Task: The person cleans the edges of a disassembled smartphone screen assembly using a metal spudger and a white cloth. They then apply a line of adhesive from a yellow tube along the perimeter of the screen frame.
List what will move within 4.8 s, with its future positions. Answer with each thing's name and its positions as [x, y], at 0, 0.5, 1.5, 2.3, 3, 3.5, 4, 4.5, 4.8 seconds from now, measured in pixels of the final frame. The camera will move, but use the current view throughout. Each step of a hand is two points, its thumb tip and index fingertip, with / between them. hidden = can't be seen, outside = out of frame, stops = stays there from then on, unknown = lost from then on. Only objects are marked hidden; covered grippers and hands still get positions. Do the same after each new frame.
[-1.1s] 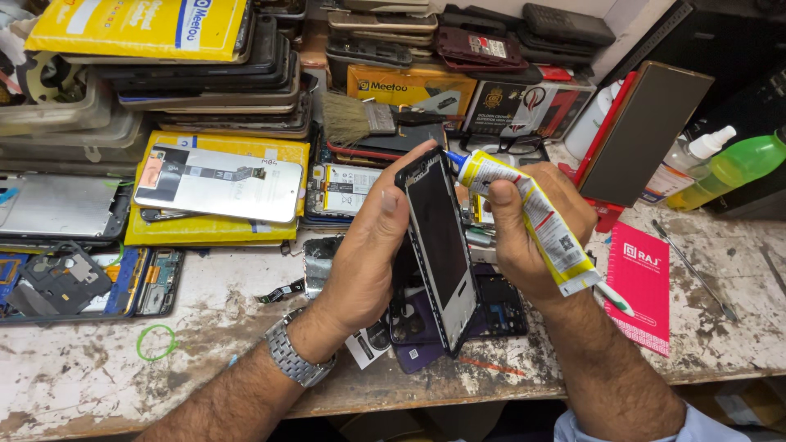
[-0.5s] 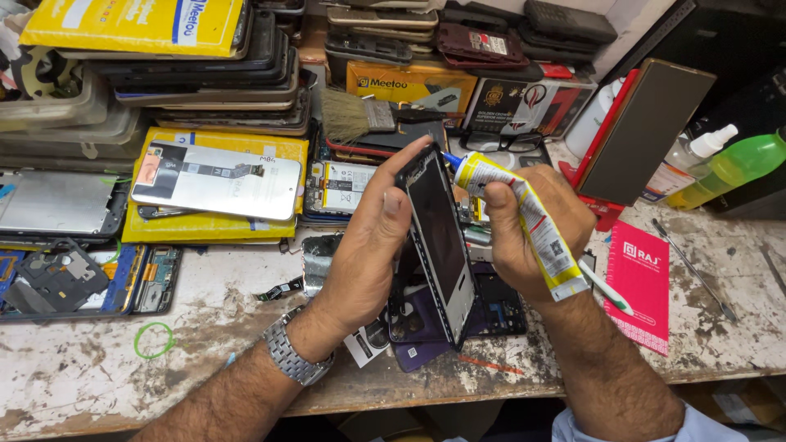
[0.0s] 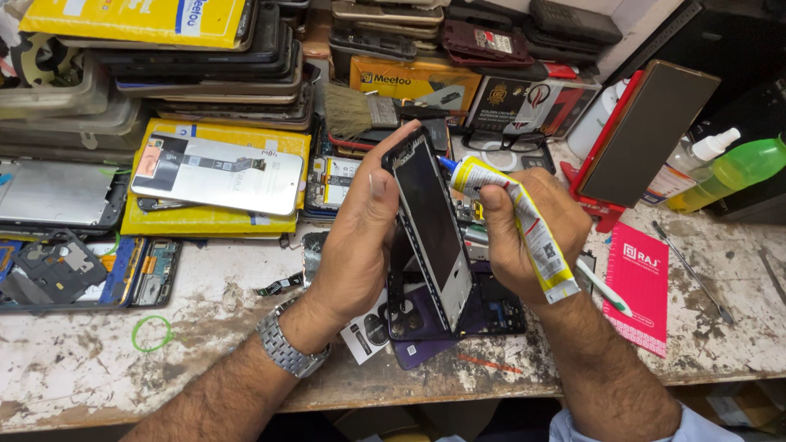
black and silver phone frame: [430, 228] [420, 220] [395, 200] [388, 192] [351, 172] [356, 174] [361, 178] [355, 176] [348, 172]
yellow adhesive tube: [519, 221] [514, 226] [501, 231] [497, 231] [492, 233] [502, 231] [495, 233] stops
left hand: [377, 172]/[417, 129] [357, 160]/[402, 119] [322, 147]/[368, 106] [299, 132]/[356, 107] [251, 115]/[331, 102] [259, 122]/[330, 101] [267, 119]/[331, 91] [256, 114]/[322, 86] [249, 114]/[317, 88]
right hand: [488, 184]/[495, 184] [481, 187]/[488, 189] [467, 197]/[479, 198] [463, 199]/[475, 201] [460, 201]/[471, 203] [465, 202]/[476, 202] [458, 204]/[469, 202] stops

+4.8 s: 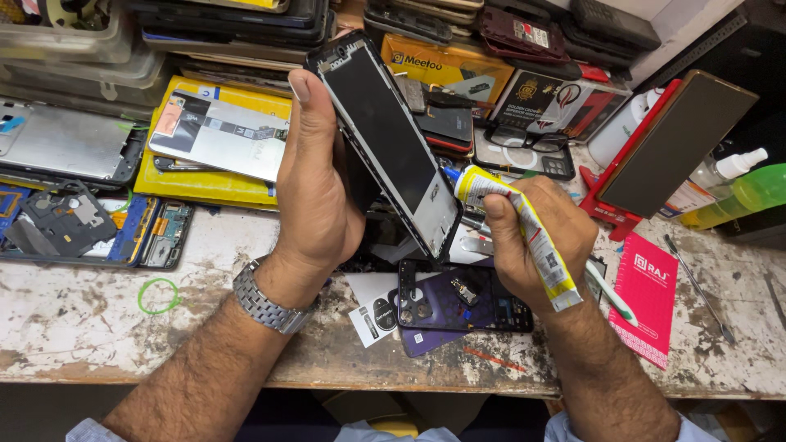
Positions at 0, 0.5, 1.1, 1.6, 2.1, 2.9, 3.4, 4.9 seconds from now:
black and silver phone frame: [384, 146] [372, 135] [360, 131] [358, 129] [348, 124] [336, 115] [330, 123] [382, 180]
yellow adhesive tube: [522, 226] [520, 227] [519, 227] [517, 229] [517, 229] [515, 231] [539, 212] [456, 192]
left hand: [292, 72]/[359, 55] [276, 69]/[351, 50] [252, 49]/[344, 59] [244, 46]/[338, 53] [229, 42]/[334, 53] [213, 46]/[313, 41] [193, 46]/[322, 42] [301, 91]/[405, 123]
right hand: [489, 192]/[498, 192] [486, 194]/[498, 195] [485, 195]/[496, 199] [486, 195]/[495, 199] [484, 195]/[492, 199] [481, 198]/[488, 207] [503, 181]/[509, 190] [472, 200]/[472, 187]

